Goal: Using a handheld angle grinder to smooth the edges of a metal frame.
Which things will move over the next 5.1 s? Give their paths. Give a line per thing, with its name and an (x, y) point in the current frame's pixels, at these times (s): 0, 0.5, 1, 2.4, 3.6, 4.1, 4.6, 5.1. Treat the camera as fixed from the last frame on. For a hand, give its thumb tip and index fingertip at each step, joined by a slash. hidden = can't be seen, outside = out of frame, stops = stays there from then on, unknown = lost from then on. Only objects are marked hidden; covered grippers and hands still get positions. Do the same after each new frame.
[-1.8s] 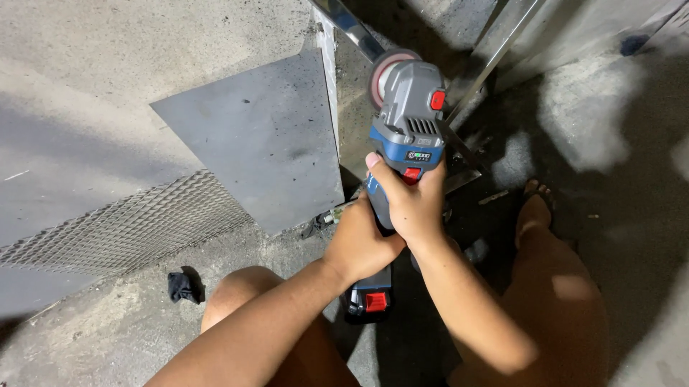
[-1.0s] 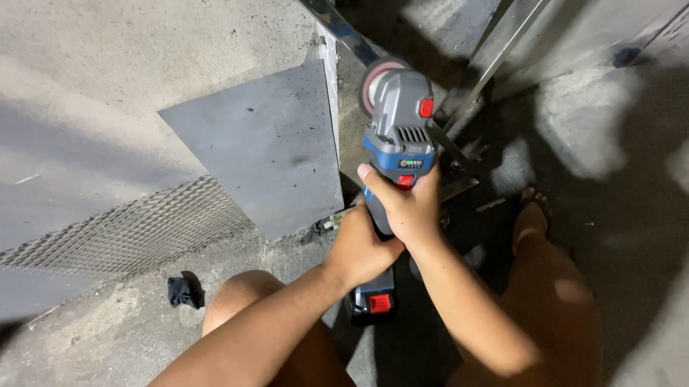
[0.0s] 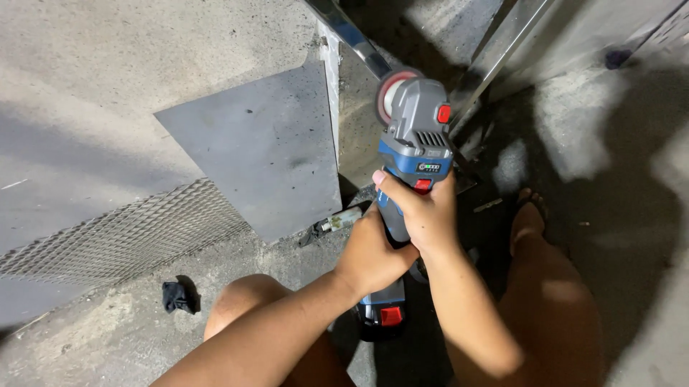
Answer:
blue and gray cordless angle grinder: (408, 185) (403, 170) (433, 180) (424, 170) (419, 183) (419, 180) (422, 186) (415, 182)
left hand: (416, 241)/(397, 219) (424, 223)/(399, 203) (458, 235)/(427, 216) (460, 232)/(427, 207) (460, 237)/(428, 217) stops
right hand: (376, 173)/(394, 159) (371, 160)/(394, 143) (407, 168)/(426, 161) (391, 174)/(411, 148) (387, 187)/(402, 162) (381, 185)/(400, 157) (387, 189)/(406, 160) (384, 188)/(402, 153)

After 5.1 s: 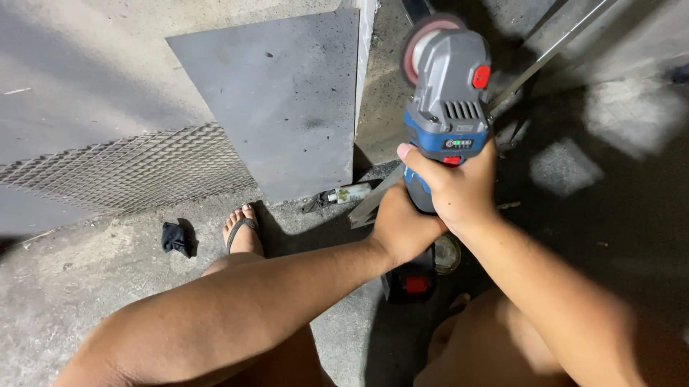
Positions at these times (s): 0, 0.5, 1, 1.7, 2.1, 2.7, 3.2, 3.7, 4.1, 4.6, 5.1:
blue and gray cordless angle grinder: (437, 154) (436, 153) (433, 151) (429, 131) (430, 128) (427, 130) (428, 145) (427, 133) (428, 143) (436, 131) (431, 123)
left hand: (473, 218)/(440, 194) (465, 208)/(433, 186) (459, 211)/(428, 188) (458, 198)/(423, 174) (458, 197)/(423, 171) (458, 196)/(422, 172) (453, 209)/(417, 185) (452, 196)/(420, 173) (448, 204)/(417, 180) (445, 199)/(417, 173) (442, 188)/(416, 165)
right hand: (403, 153)/(431, 118) (401, 149)/(433, 115) (396, 147)/(429, 114) (387, 126)/(415, 93) (390, 122)/(423, 91) (386, 124)/(419, 89) (386, 138)/(418, 108) (397, 128)/(414, 104) (381, 131)/(408, 108) (389, 121)/(427, 89) (399, 118)/(421, 88)

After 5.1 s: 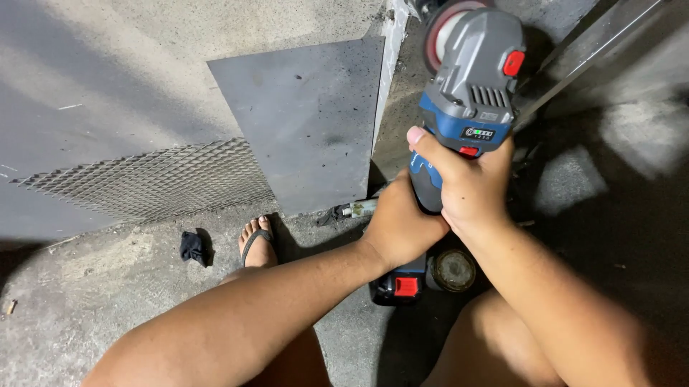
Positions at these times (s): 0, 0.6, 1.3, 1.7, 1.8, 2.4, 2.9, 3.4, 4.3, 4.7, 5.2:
blue and gray cordless angle grinder: (451, 145) (451, 138) (455, 158) (465, 167) (475, 172) (478, 184) (464, 180) (460, 185) (457, 177) (456, 172) (455, 161)
left hand: (461, 209)/(434, 185) (465, 206)/(436, 181) (471, 220)/(437, 192) (475, 231)/(438, 202) (477, 235)/(443, 206) (488, 248)/(454, 220) (487, 240)/(449, 211) (488, 244)/(447, 217) (484, 236)/(447, 211) (484, 224)/(445, 200) (486, 218)/(445, 192)
right hand: (421, 140)/(444, 113) (418, 135)/(439, 109) (410, 145)/(442, 121) (430, 151)/(452, 139) (439, 155)/(460, 144) (445, 171)/(468, 157) (427, 170)/(454, 150) (427, 174)/(449, 157) (423, 167)/(445, 146) (422, 161)/(446, 136) (419, 154)/(445, 122)

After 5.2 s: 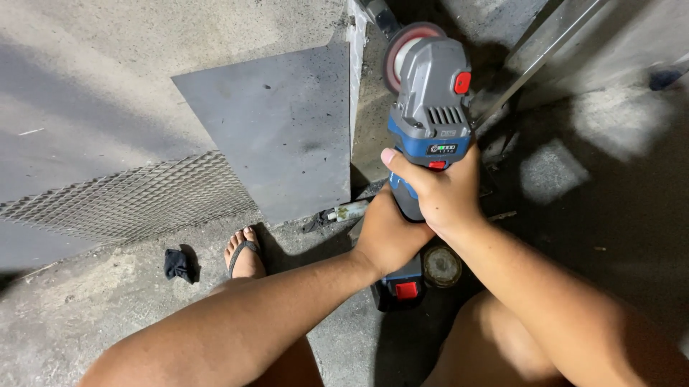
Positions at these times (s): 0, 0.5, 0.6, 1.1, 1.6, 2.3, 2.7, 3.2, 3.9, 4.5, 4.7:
blue and gray cordless angle grinder: (422, 161) (428, 172) (429, 175) (433, 184) (430, 181) (420, 159) (424, 178) (418, 155) (408, 150) stops
left hand: (456, 215)/(419, 191) (464, 223)/(426, 200) (464, 223)/(425, 200) (463, 237)/(430, 217) (463, 232)/(426, 211) (458, 216)/(420, 193) (460, 230)/(425, 210) (462, 208)/(422, 190) (456, 209)/(416, 190) stops
right hand: (386, 158)/(408, 125) (393, 168)/(415, 139) (394, 170)/(416, 142) (394, 176)/(412, 161) (394, 172)/(417, 150) (386, 156)/(405, 124) (390, 175)/(408, 147) (381, 153)/(399, 119) (370, 148)/(390, 113) stops

